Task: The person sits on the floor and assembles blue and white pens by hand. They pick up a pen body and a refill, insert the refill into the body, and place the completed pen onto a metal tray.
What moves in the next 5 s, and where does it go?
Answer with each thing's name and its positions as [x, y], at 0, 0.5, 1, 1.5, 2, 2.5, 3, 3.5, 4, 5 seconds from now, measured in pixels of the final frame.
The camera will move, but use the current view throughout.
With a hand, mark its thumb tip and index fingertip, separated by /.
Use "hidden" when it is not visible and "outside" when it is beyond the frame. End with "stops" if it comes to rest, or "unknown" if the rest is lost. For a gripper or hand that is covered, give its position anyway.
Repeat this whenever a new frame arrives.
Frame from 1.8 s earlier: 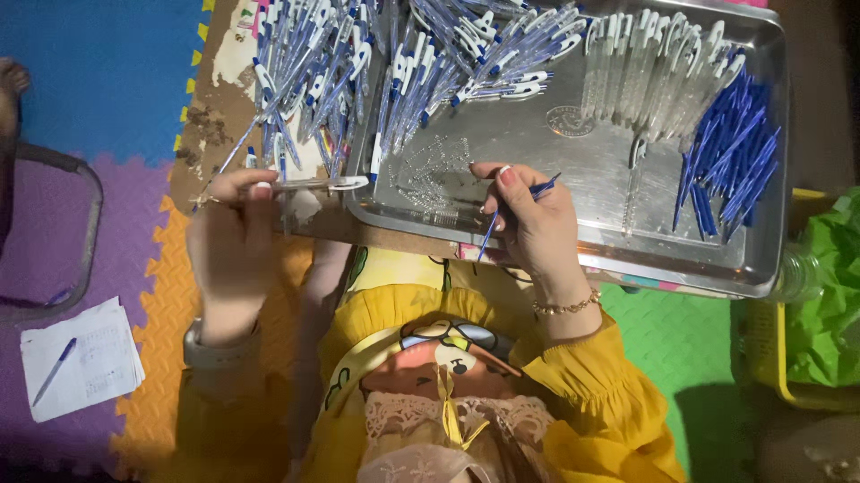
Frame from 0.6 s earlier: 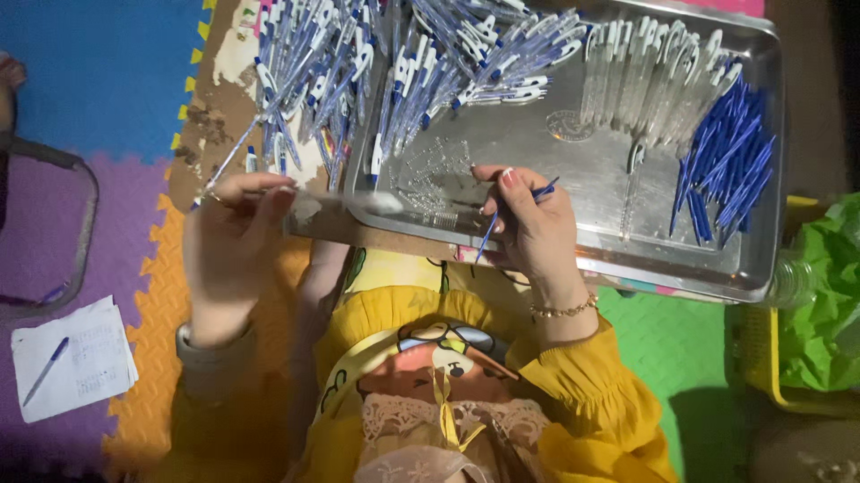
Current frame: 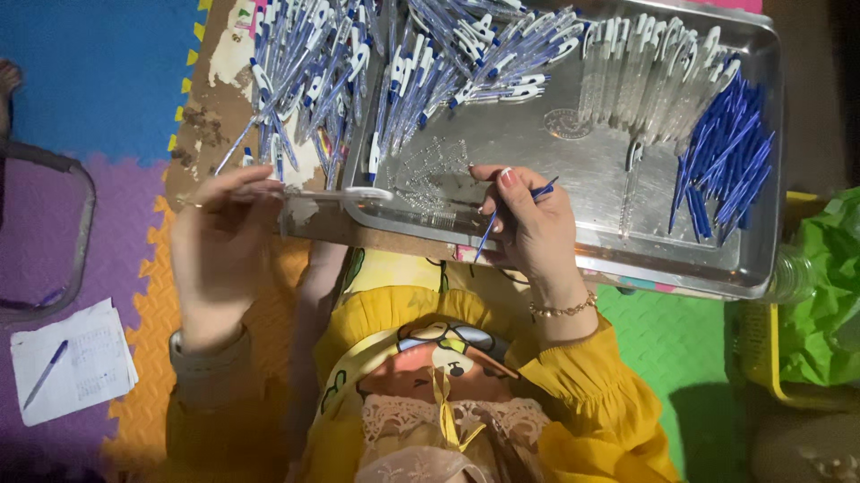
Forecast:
clear pen barrel with white clip: [320, 195] [300, 194] [322, 195] [305, 191] [305, 188] [335, 181] [317, 186] [377, 182] [415, 171] [376, 169]
thin blue pen refill: [490, 224] [490, 225] [488, 226] [490, 226] [491, 225] [491, 227] [489, 228] [486, 223] [488, 225] [489, 191]
thin blue pen refill: [535, 196] [536, 197] [533, 197] [536, 198] [535, 196] [537, 198] [535, 199] [521, 201] [521, 195] [516, 164]
blue pen push button: [542, 190] [544, 191] [542, 190] [545, 191] [544, 189] [547, 191] [544, 192] [527, 196] [523, 191] [513, 156]
left hand: [278, 194]/[274, 168] [289, 194]/[269, 173] [274, 182]/[261, 186] [277, 182]/[258, 188] [280, 184]/[258, 189] [329, 174]/[315, 154] [266, 182]/[231, 154] [326, 180]/[288, 147] [410, 176]/[392, 144] [370, 169]/[354, 147]
right hand: [509, 171]/[486, 172] [509, 170]/[485, 173] [507, 170]/[483, 171] [508, 171]/[485, 171] [509, 169]/[484, 171] [509, 171]/[485, 170] [509, 174]/[485, 173] [477, 189]/[467, 178] [476, 186]/[469, 186] [490, 163]/[497, 139]

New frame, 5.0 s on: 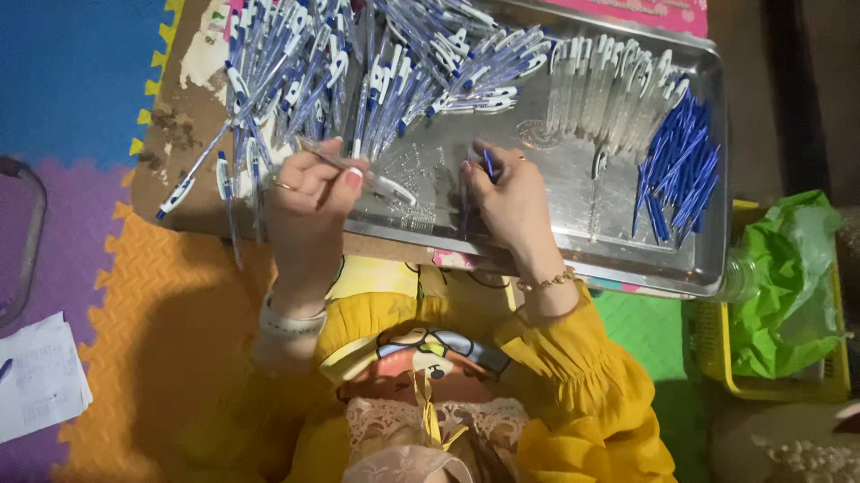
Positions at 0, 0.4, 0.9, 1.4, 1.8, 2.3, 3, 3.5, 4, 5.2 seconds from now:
clear pen barrel with white clip: [357, 172] [403, 205] [425, 222] [352, 144] [355, 151] [392, 177] [427, 204] [429, 216] [422, 215] [420, 226]
thin blue pen refill: [466, 195] [458, 168] stops
thin blue pen refill: [492, 169] [522, 153] [528, 169] [426, 226] [436, 233] [430, 217] [438, 213] [437, 222] [433, 223] [430, 232]
blue pen push button: [488, 162] [446, 139] [449, 110] stops
left hand: [352, 171]/[336, 149] [407, 203]/[403, 169] [429, 226]/[424, 189] [332, 133]/[321, 104] [333, 140]/[325, 111] [386, 173]/[373, 140] [425, 205]/[392, 159] [424, 216]/[376, 157] [418, 215]/[365, 158] [415, 230]/[367, 174]
right hand: [467, 168]/[473, 145] [509, 142]/[461, 149] [500, 173]/[494, 153] [440, 263]/[431, 232] [450, 266]/[442, 243] [450, 237]/[451, 235] [482, 247]/[487, 226] [482, 245]/[502, 231] [481, 249]/[502, 233] [494, 252]/[519, 241]

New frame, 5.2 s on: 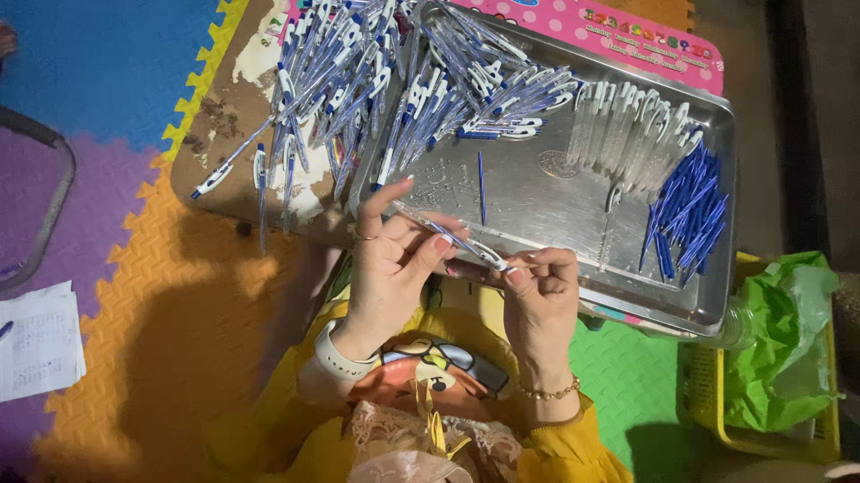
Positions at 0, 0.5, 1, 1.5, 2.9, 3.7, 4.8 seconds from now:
left hand: [446, 237]/[408, 180] [444, 240]/[406, 181] [441, 244]/[406, 184] [441, 244]/[405, 185] [437, 248]/[406, 193] [432, 245]/[390, 195] [431, 241]/[389, 190]
right hand: [512, 268]/[536, 260] [519, 272]/[547, 272] [505, 270]/[530, 262] [508, 274]/[534, 272] [493, 272]/[506, 258] [506, 263]/[498, 260] [500, 268]/[496, 263]

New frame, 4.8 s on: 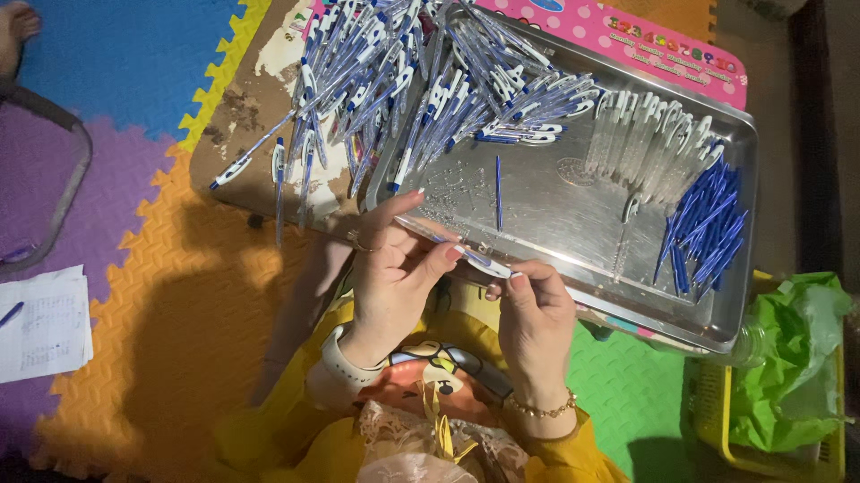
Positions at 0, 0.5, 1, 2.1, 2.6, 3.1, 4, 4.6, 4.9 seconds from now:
clear pen barrel with white clip: [453, 248] [452, 245] [389, 191] [378, 189] [480, 252] [505, 250] [357, 188] [368, 187] [420, 203]
thin blue pen refill: [462, 254] [462, 251] [532, 251] [538, 247] [590, 237] [612, 215] [584, 249] [570, 249] hidden
left hand: [452, 245]/[413, 191] [450, 243]/[411, 193] [390, 188]/[346, 141] [378, 190]/[319, 130] [478, 251]/[476, 192] [491, 261]/[508, 221] [359, 172]/[343, 158] [329, 182]/[319, 163] [374, 198]/[374, 182]
right hand: [517, 275]/[513, 270] [515, 280]/[508, 273] [578, 274]/[572, 275] [574, 272]/[574, 276] [676, 236]/[675, 226] [696, 205]/[695, 191] [634, 234]/[632, 236] [621, 235]/[618, 238] [636, 341]/[628, 351]

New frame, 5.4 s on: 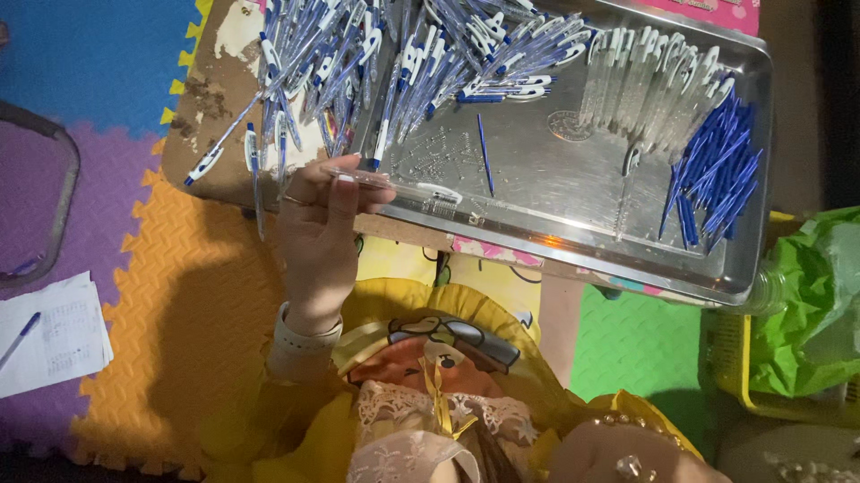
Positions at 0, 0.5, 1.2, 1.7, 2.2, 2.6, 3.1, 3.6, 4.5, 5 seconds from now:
clear pen barrel with white clip: [392, 184] [329, 184] [432, 110] [477, 97] [601, 169] [667, 193] [638, 197] stops
thin blue pen refill: [485, 156] [485, 156] [485, 156] [485, 156] [485, 156] [485, 156] [485, 147] [475, 161] [733, 177] hidden
thin blue pen refill: hidden hidden [573, 193] [541, 187] [633, 157] [649, 164] [579, 179] [558, 171] [564, 163] [567, 158]
left hand: [342, 181]/[358, 163] [291, 172]/[289, 166] [421, 133]/[412, 125] [450, 107]/[444, 101] [560, 174]/[568, 162] [504, 188]/[511, 180] [508, 179]/[500, 155] [456, 179]/[465, 155] [472, 204]/[464, 198] [456, 105]/[455, 95]
right hand: [667, 481]/outside [611, 302]/[596, 297] [585, 210]/[596, 214] [563, 210]/[558, 195] [599, 182]/[605, 183] [648, 188]/[656, 185] [597, 204]/[603, 203] [566, 197]/[568, 192] [734, 207]/[740, 207] [568, 191]/[568, 170]

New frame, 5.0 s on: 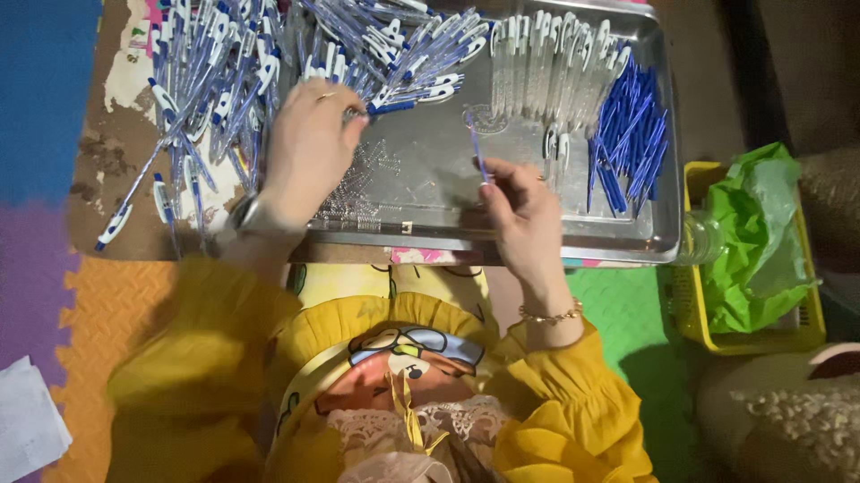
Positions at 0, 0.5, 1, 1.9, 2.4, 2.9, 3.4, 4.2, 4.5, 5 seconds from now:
thin blue pen refill: [480, 156] [468, 154] [429, 175] [414, 185] [437, 183] [460, 180] [481, 178] [498, 176] [494, 175] [488, 175]
clear pen barrel with white clip: [343, 118] [376, 96] [417, 183] [397, 198] [399, 202] [402, 199] [413, 192] [375, 172] [391, 154] [284, 173]
blue pen push button: hidden [343, 124] [378, 137] [400, 135] [408, 141] [409, 138] [441, 153] [462, 173] [461, 179] [474, 172]
thin blue pen refill: hidden [382, 92] [421, 188] [397, 214] [396, 219] [398, 216] hidden hidden [403, 159] [427, 170]
left hand: [364, 122]/[362, 111] [354, 130]/[348, 126] [395, 173]/[385, 134] [392, 189]/[400, 157] [407, 197]/[408, 158] [408, 197]/[402, 155] [408, 202]/[418, 170] [396, 168]/[401, 159] [424, 158]/[414, 149] [299, 180]/[310, 157]
right hand: [487, 187]/[483, 166] [470, 169]/[473, 167] [430, 194]/[434, 187] [412, 188]/[411, 175] [412, 194]/[413, 186] [417, 189]/[414, 183] [440, 161]/[433, 154] [458, 162]/[445, 157] [455, 170]/[439, 159] [447, 174]/[444, 175]

